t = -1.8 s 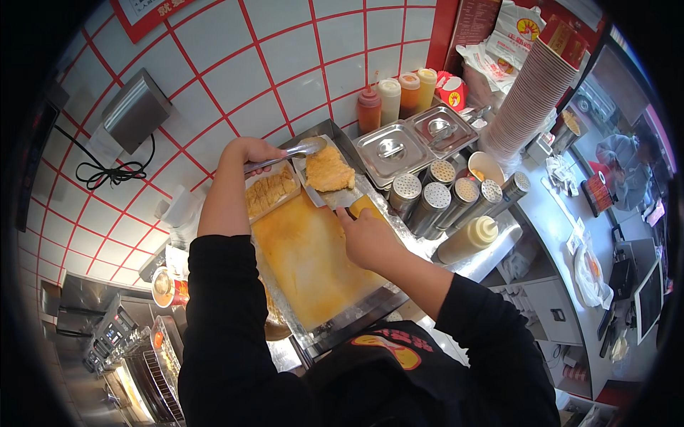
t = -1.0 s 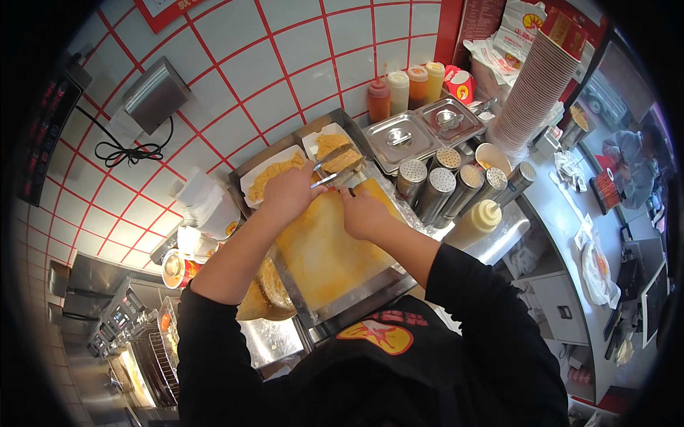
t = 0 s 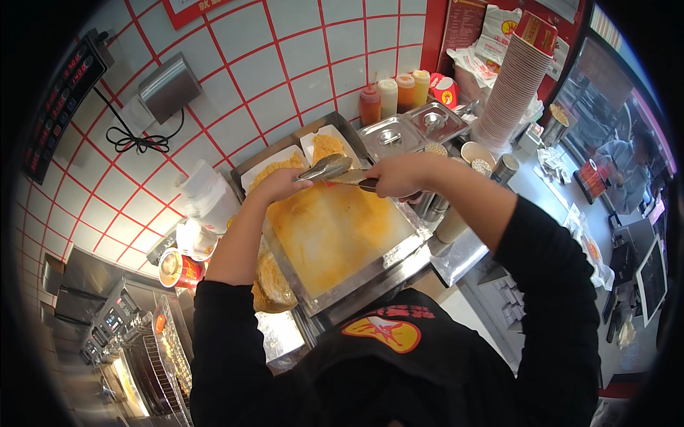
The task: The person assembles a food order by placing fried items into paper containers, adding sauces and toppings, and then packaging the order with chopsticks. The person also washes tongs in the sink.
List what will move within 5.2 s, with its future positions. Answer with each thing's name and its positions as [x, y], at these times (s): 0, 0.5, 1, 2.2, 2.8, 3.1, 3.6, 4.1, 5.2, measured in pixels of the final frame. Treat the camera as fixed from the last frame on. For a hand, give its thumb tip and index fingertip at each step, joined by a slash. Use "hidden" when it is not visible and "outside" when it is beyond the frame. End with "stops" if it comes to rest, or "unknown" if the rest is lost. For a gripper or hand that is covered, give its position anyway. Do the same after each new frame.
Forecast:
metal tongs: [318, 171] [317, 171] [301, 139] [264, 278] [255, 286] stops
cleaver with wooden handle: [355, 178] [408, 230] [389, 232] [374, 206] [352, 194] stops
dark red sauce squeeze bottle: [405, 92] [405, 92] [405, 92] [405, 92] [405, 92] [405, 92] [405, 94] [405, 96] [411, 57]
left hand: [309, 185]/[306, 174] [307, 180]/[300, 173] [302, 154]/[287, 151] [264, 291]/[255, 280] [313, 332]/[302, 325] [319, 336]/[300, 324] [250, 313]/[244, 307] [252, 343]/[248, 338] [364, 123]/[407, 130]
right hand: [383, 192]/[375, 192] [460, 271]/[436, 239] [435, 278]/[416, 248] [401, 250]/[391, 229] [397, 92]/[400, 78] [381, 104]/[388, 81] [386, 82]/[394, 60] [392, 85]/[391, 73] [421, 87]/[403, 47]

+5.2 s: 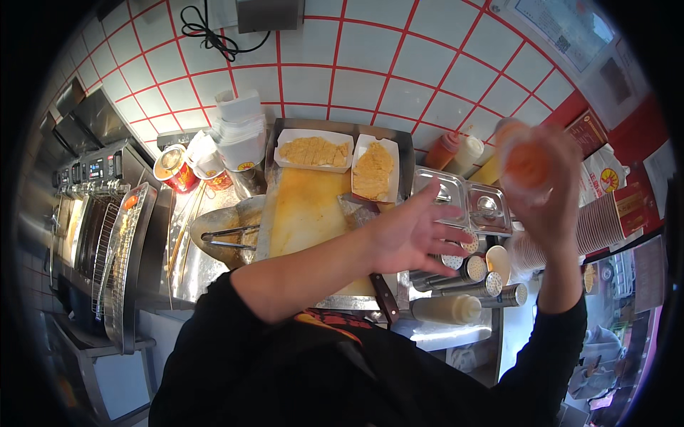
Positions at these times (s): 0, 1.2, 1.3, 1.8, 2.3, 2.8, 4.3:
dark red sauce squeeze bottle: [526, 162] [447, 141] [440, 101] [416, 97] [408, 93] [413, 106] [407, 122]
left hand: [429, 181]/[462, 216] [428, 190]/[425, 134] [425, 153]/[420, 103] [408, 135]/[404, 103] [405, 130]/[399, 99] [402, 146]/[397, 111] [396, 167]/[390, 119]
right hand: [508, 189]/[526, 144] [399, 168]/[440, 139] [401, 130]/[433, 108] [390, 111]/[417, 100] [382, 110]/[414, 101] [382, 123]/[412, 113] [379, 139]/[408, 124]

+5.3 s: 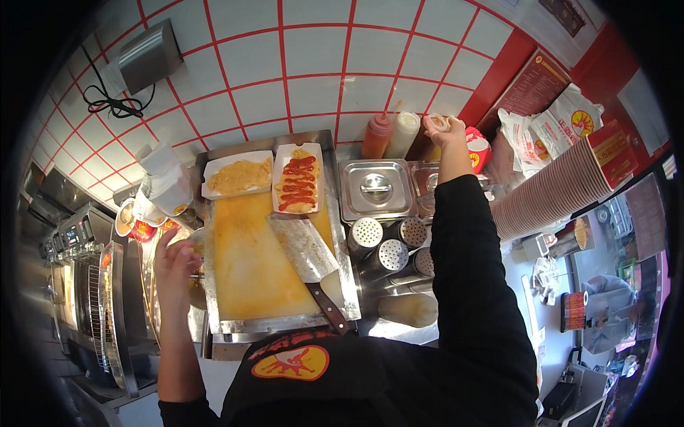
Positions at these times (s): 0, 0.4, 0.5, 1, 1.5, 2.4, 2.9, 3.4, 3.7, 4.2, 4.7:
notched steel pan lid: [427, 188] [427, 188] [427, 188] [427, 188] [442, 188] [357, 96] hidden hidden hidden hidden hidden
long metal spoon: hidden [480, 190] [480, 190] [480, 190] [478, 190] [461, 200] [481, 197] [494, 182] [482, 149] [355, 145] [346, 152]
left hand: [187, 245]/[180, 227] [371, 192]/[368, 188] [373, 193]/[370, 188] [369, 191]/[366, 186] [434, 184]/[433, 178] [352, 86]/[355, 85] unknown
right hand: [449, 116]/[437, 117] [458, 124]/[453, 129] [459, 154]/[456, 157] [459, 218]/[464, 223] [476, 182]/[469, 188] [470, 185]/[465, 191] [504, 185]/[495, 189] [526, 177]/[516, 178] [523, 143]/[512, 144] [398, 113]/[389, 122] [382, 107]/[375, 123]

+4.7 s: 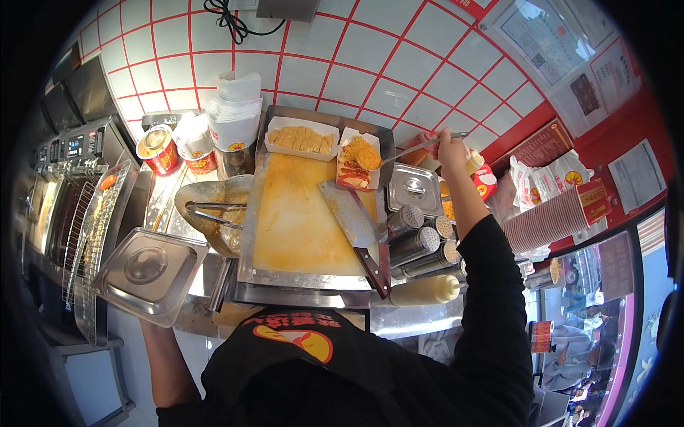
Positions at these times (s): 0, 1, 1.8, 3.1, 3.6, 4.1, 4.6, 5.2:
notched steel pan lid: hidden hidden [457, 123] [460, 202] stops
long metal spoon: [411, 149] [414, 135] [489, 201] [511, 230] hidden hidden hidden hidden
large mayonnaise squeeze bottle: [425, 291] [425, 291] [425, 291] [425, 290] [481, 305] [651, 307] [381, 56] [313, 70]
right hand: [443, 127]/[433, 137] [443, 112]/[436, 120] [502, 190]/[498, 198] [392, 299]/[419, 287] [496, 292]/[484, 261] [517, 266]/[544, 231] [325, 90]/[361, 54] [292, 80]/[319, 62]

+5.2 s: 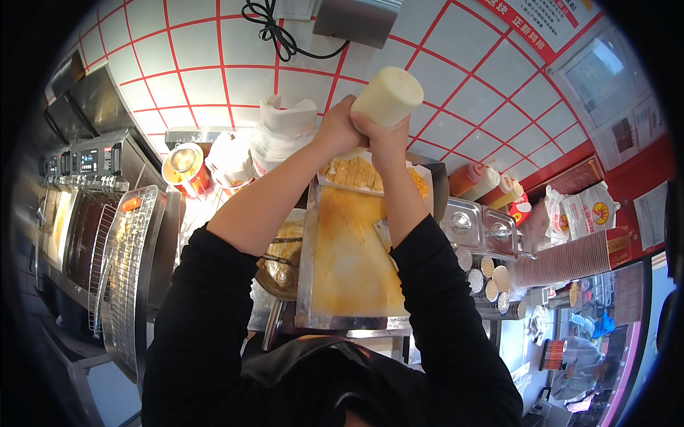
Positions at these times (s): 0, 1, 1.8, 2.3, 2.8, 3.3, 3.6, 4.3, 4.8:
steel pan lid: [461, 223] [461, 223] [461, 223] [461, 223] [461, 223] [461, 223] [461, 223] [466, 224] [469, 208]
large mayonnaise squeeze bottle: [379, 107] [396, 105] [404, 117] [415, 121] [404, 120] [430, 129] [569, 213] [457, 332] [459, 324]
left hand: [374, 141]/[362, 108] [389, 140]/[377, 104] [400, 152]/[391, 120] [413, 148]/[403, 122] [401, 147]/[390, 118] [414, 158]/[408, 114] [367, 174]/[359, 127] [455, 224]/[455, 221] [464, 209]/[461, 202]
right hand: [355, 115]/[381, 93] [369, 116]/[397, 94] [381, 129]/[406, 107] [391, 132]/[416, 111] [377, 129]/[408, 110] [398, 134]/[430, 115] [585, 235]/[574, 210] [447, 323]/[437, 317] [451, 341]/[438, 342]

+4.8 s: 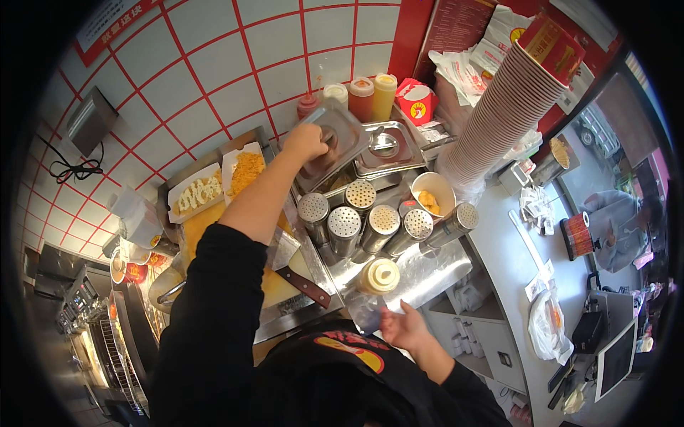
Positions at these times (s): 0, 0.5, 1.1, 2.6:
steel pan lid: [329, 142] [179, 204] [153, 400] [156, 385]
long metal spoon: hidden [344, 157] [323, 159] [355, 116]
left hand: [321, 147]/[317, 142] [164, 197]/[175, 184] [148, 395]/[151, 392] [151, 386]/[153, 378]
right hand: [401, 293]/[382, 301] [351, 128]/[352, 134] [322, 138]/[325, 140] [398, 81]/[391, 89]

